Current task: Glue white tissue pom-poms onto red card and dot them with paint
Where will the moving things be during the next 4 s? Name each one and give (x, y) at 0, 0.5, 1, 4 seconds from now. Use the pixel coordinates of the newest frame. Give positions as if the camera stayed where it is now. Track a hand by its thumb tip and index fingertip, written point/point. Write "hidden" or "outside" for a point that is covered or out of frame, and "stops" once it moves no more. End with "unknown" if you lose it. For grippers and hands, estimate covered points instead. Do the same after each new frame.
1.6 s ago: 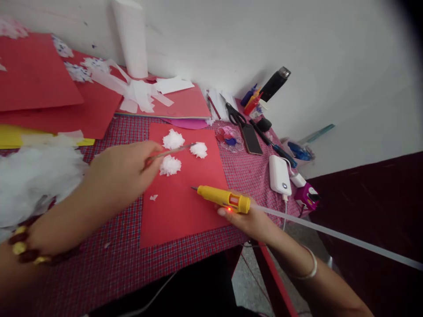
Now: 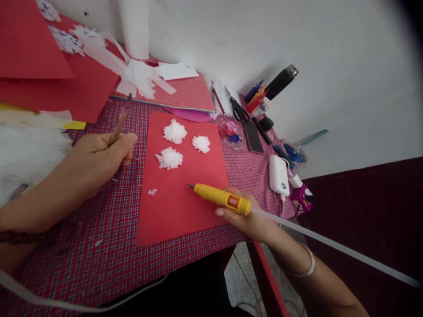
wooden craft stick: (121, 122) (113, 118) (113, 117) (125, 130)
left hand: (133, 138)/(125, 160) (129, 136)/(126, 156) (130, 135)/(126, 157) (139, 143)/(143, 142)

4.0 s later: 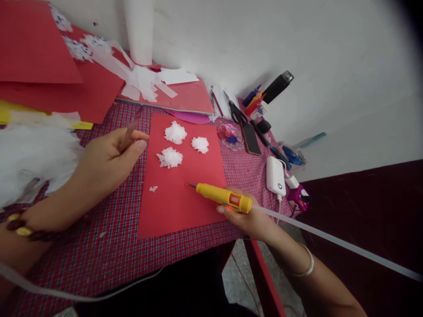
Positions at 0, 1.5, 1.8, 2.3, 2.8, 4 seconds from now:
right hand: (216, 208)/(221, 207) (217, 213)/(225, 212) (216, 209)/(226, 211) (218, 207)/(228, 208) (219, 206)/(230, 208) (213, 202)/(223, 202)

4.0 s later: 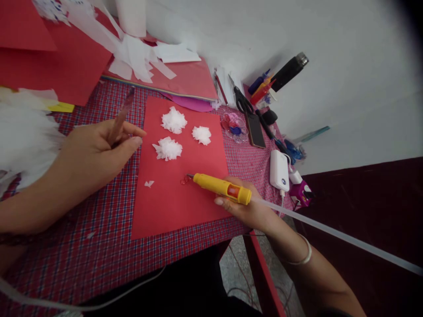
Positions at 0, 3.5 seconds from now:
wooden craft stick: (120, 119) (98, 107)
left hand: (136, 139)/(140, 137) (115, 127)/(116, 134)

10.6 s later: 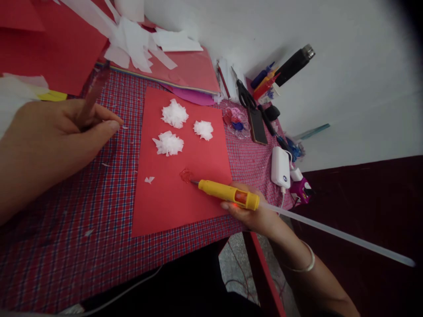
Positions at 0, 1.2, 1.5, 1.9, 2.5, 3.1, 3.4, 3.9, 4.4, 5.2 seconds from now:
yellow hot glue gun: (228, 194) (285, 150) (291, 150) (293, 159) stops
wooden craft stick: hidden hidden (110, 121) (176, 206) (218, 153) (224, 152) (233, 152) (233, 151) (256, 159) (248, 150)
small white tissue square: hidden (85, 122) (85, 122) (85, 122) (89, 127) (162, 124) (203, 160) (201, 153) (190, 147) (191, 143)
right hand: (221, 203)/(233, 204) (288, 158)/(290, 159) (294, 150)/(296, 143) (175, 202)/(161, 195) (201, 146)/(202, 152) (210, 147)/(204, 144) (216, 147)/(214, 151) (215, 149)/(214, 154) (242, 147)/(214, 155) (235, 143)/(225, 149)

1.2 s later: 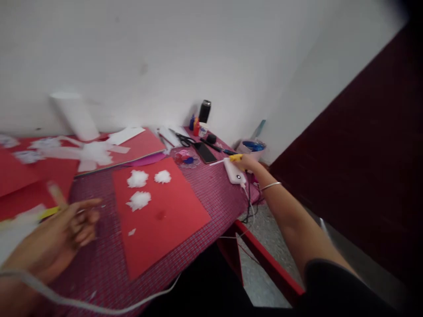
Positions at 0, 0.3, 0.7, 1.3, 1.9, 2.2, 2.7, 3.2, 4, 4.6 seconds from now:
wooden craft stick: hidden (99, 206) (152, 235) (175, 189) (176, 187) (179, 184) (178, 184) (187, 183) (181, 181) (177, 177)
small white tissue square: (81, 211) (81, 211) (81, 211) (83, 219) (129, 192) (163, 198) (160, 195) (152, 195) (148, 193) (159, 193)
right hand: (236, 163)/(239, 163) (228, 160)/(229, 154) (154, 235)/(144, 236) (161, 191)/(165, 193) (163, 189)/(161, 189) (163, 188)/(167, 190) (163, 189)/(168, 192) (174, 181)/(163, 193) (172, 181)/(168, 187) (169, 178)/(166, 184)

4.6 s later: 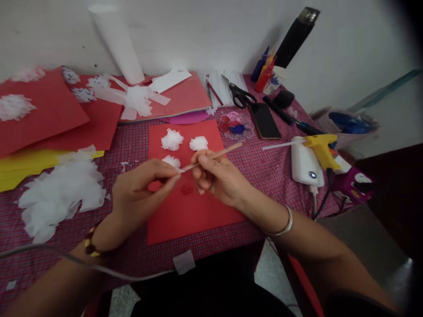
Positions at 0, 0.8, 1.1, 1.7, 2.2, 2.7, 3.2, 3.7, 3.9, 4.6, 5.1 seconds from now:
wooden craft stick: (211, 157) (193, 155) (197, 153) (206, 146) (215, 163) (212, 162) (211, 158) (211, 157) (210, 160) (213, 157) (210, 148)
small white tissue square: (183, 170) (186, 181) stops
small white tissue square: (184, 262) (184, 262) (184, 262) (186, 262) (168, 181) (168, 177) (167, 176) (174, 175) (173, 171) (183, 178) (191, 176)
left hand: (175, 177)/(179, 178) (157, 158)/(160, 163) (162, 168)/(164, 172) (187, 261)/(187, 255) (172, 177)/(167, 178) (167, 171)/(169, 177) (169, 180)/(164, 173) (176, 178)/(172, 172) (175, 178)/(171, 171) (177, 184)/(182, 178) (180, 183)/(185, 170)
right hand: (199, 155)/(194, 162) (184, 170)/(187, 177) (186, 167)/(191, 174) (190, 157)/(194, 168) (193, 170)/(192, 170) (190, 170)/(187, 171) (190, 165)/(189, 163) (189, 164)/(184, 164) (186, 167)/(183, 167) (190, 164)/(192, 166) (194, 149)/(196, 161)

